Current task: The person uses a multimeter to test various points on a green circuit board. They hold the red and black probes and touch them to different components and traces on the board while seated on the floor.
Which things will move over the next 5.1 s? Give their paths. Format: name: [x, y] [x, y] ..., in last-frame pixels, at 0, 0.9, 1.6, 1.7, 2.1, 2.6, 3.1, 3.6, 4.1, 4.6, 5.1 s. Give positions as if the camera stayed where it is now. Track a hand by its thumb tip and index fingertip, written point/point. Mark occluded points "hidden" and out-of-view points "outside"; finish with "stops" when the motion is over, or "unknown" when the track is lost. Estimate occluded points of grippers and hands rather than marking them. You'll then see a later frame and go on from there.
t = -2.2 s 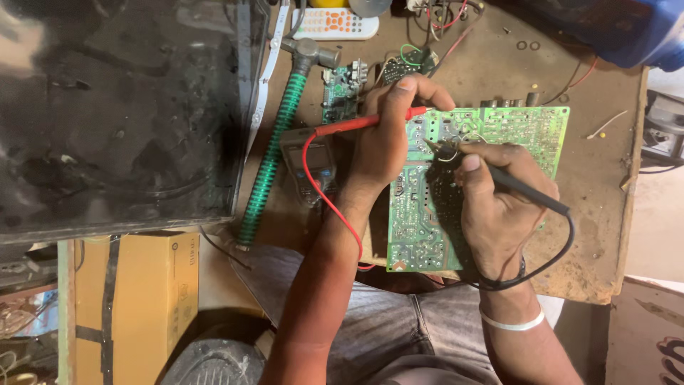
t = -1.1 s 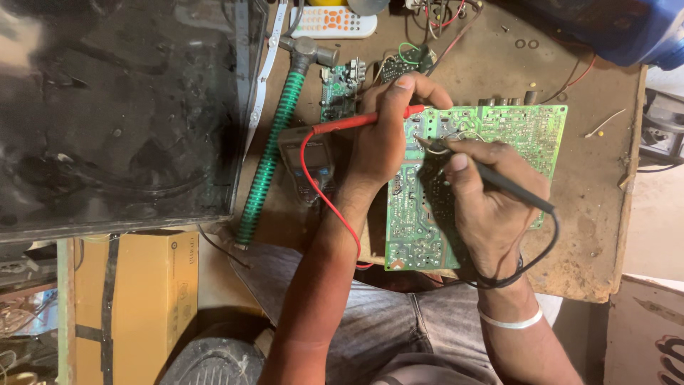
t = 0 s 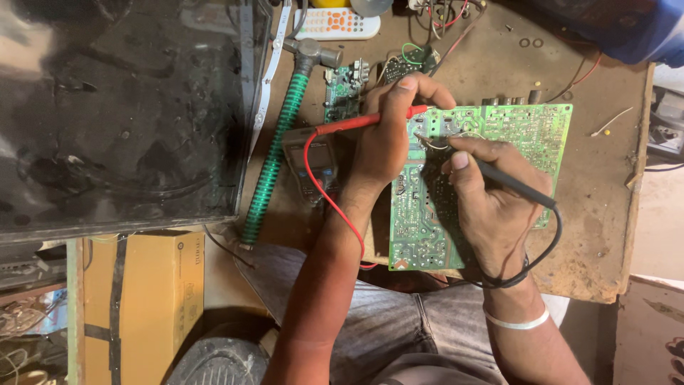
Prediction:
black multimeter probe: [492, 171] [502, 172] [506, 179] [502, 175] [507, 179] [509, 180] [511, 177] [513, 178] [513, 180] [519, 193] [509, 199]
right hand: [458, 150]/[457, 144] [469, 146]/[468, 141] [475, 150]/[467, 153] [471, 153]/[468, 149] [477, 152]/[469, 153] [478, 153]/[470, 154] [480, 150]/[472, 151] [482, 150]/[476, 152] [483, 151]/[475, 155] [497, 161]/[488, 163] [482, 166]/[477, 165]

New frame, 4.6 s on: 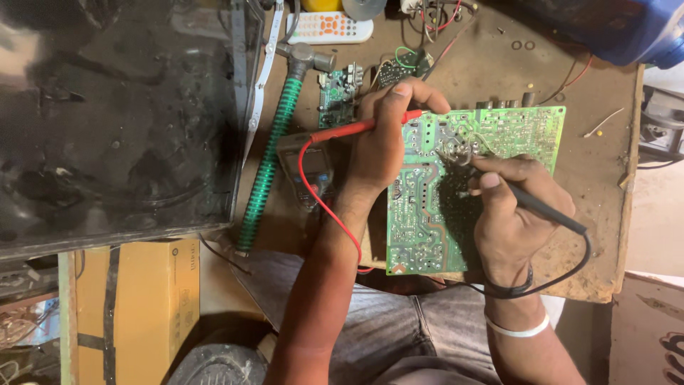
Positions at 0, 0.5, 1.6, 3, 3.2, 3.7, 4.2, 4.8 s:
black multimeter probe: [517, 194] [507, 200] [494, 207] [488, 200] stops
right hand: [494, 162]/[485, 164] [480, 167]/[475, 166] [466, 177]/[465, 170] [460, 173]/[461, 163] [461, 171]/[460, 169] [460, 171]/[461, 169] [460, 173]/[459, 170] [462, 170]/[462, 164]

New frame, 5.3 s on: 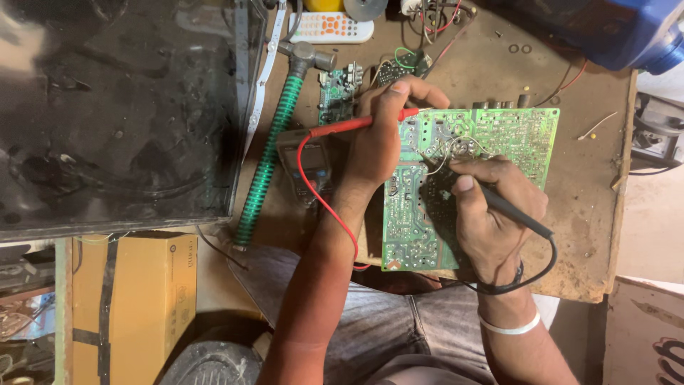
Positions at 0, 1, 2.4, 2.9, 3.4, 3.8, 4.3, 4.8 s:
black multimeter probe: [492, 198] [491, 197] [508, 196] [505, 192] [506, 193] [510, 192] [514, 191] [523, 177]
left hand: [399, 82]/[438, 104] [400, 82]/[438, 105] [400, 82]/[438, 105] [399, 82]/[436, 106] [398, 82]/[435, 106] [397, 81]/[435, 105] [400, 90]/[437, 105] [412, 102]/[446, 108]
right hand: [461, 166]/[460, 162] [462, 167]/[461, 166] [485, 165]/[476, 162] [479, 158]/[473, 154] [479, 159]/[476, 154] [487, 158]/[477, 154] [490, 158]/[482, 160] [486, 157]/[483, 147]

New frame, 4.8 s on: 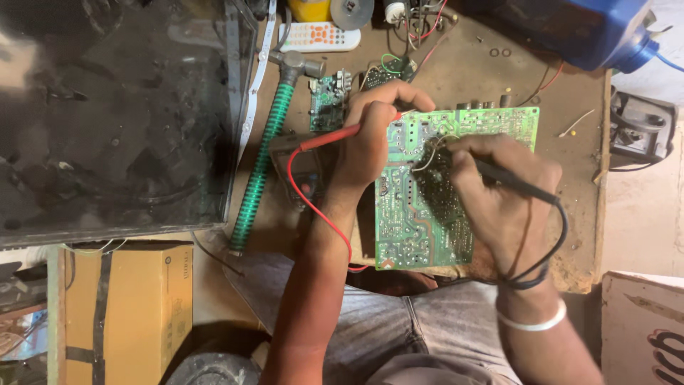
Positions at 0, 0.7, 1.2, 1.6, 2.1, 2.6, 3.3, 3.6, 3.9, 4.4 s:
black multimeter probe: [498, 174] [482, 85] [468, 124] [464, 127] [468, 122] [473, 121] [474, 119] [472, 122] [470, 123] [478, 121]
left hand: [392, 108]/[424, 113] [385, 113]/[409, 86] [382, 111]/[405, 92] [383, 118]/[392, 103] [385, 118]/[391, 103] [386, 118]/[390, 102] [383, 120]/[389, 105] [385, 121]/[388, 109] [384, 120]/[390, 110] [385, 121]/[393, 110]
right hand: [463, 156]/[460, 147] [437, 107]/[423, 115] [429, 128]/[420, 133] [432, 137]/[423, 145] [436, 128]/[428, 139] [439, 128]/[430, 137] [434, 131]/[426, 142] [434, 132]/[421, 139] [434, 133]/[423, 141] [439, 136]/[432, 145]

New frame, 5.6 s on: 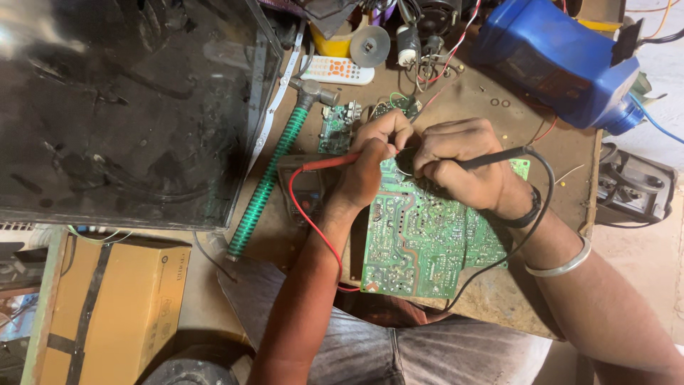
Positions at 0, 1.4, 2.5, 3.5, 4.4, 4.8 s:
black multimeter probe: [468, 164] [460, 186] [463, 170] [458, 170] [477, 157] [479, 156]
right hand: [435, 171]/[427, 173] [426, 182]/[426, 181] [429, 172]/[427, 175] [432, 169]/[430, 170] [442, 162]/[436, 164] [443, 161]/[438, 166]

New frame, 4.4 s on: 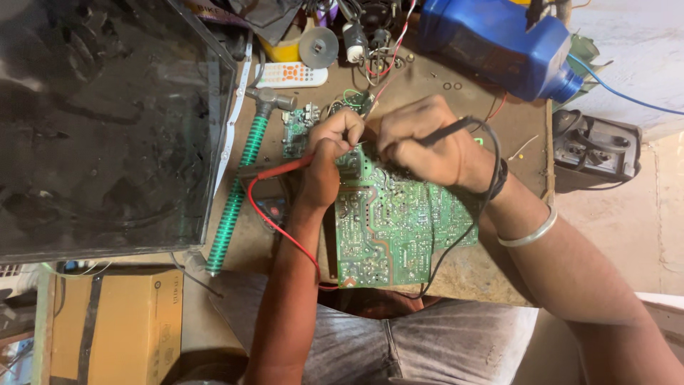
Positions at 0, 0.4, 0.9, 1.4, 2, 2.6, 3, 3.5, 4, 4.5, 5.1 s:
black multimeter probe: [427, 140] [430, 139] [429, 135] [429, 138] [415, 153] [420, 140] [416, 148] [416, 151] [421, 151] [420, 151] [421, 143]
right hand: [394, 151]/[391, 153] [396, 150]/[395, 155] [394, 148]/[395, 156] [395, 148]/[393, 155] [384, 160]/[389, 163] [389, 147]/[389, 155] [386, 152]/[390, 158] [385, 158]/[389, 165] [389, 158]/[392, 163] stops

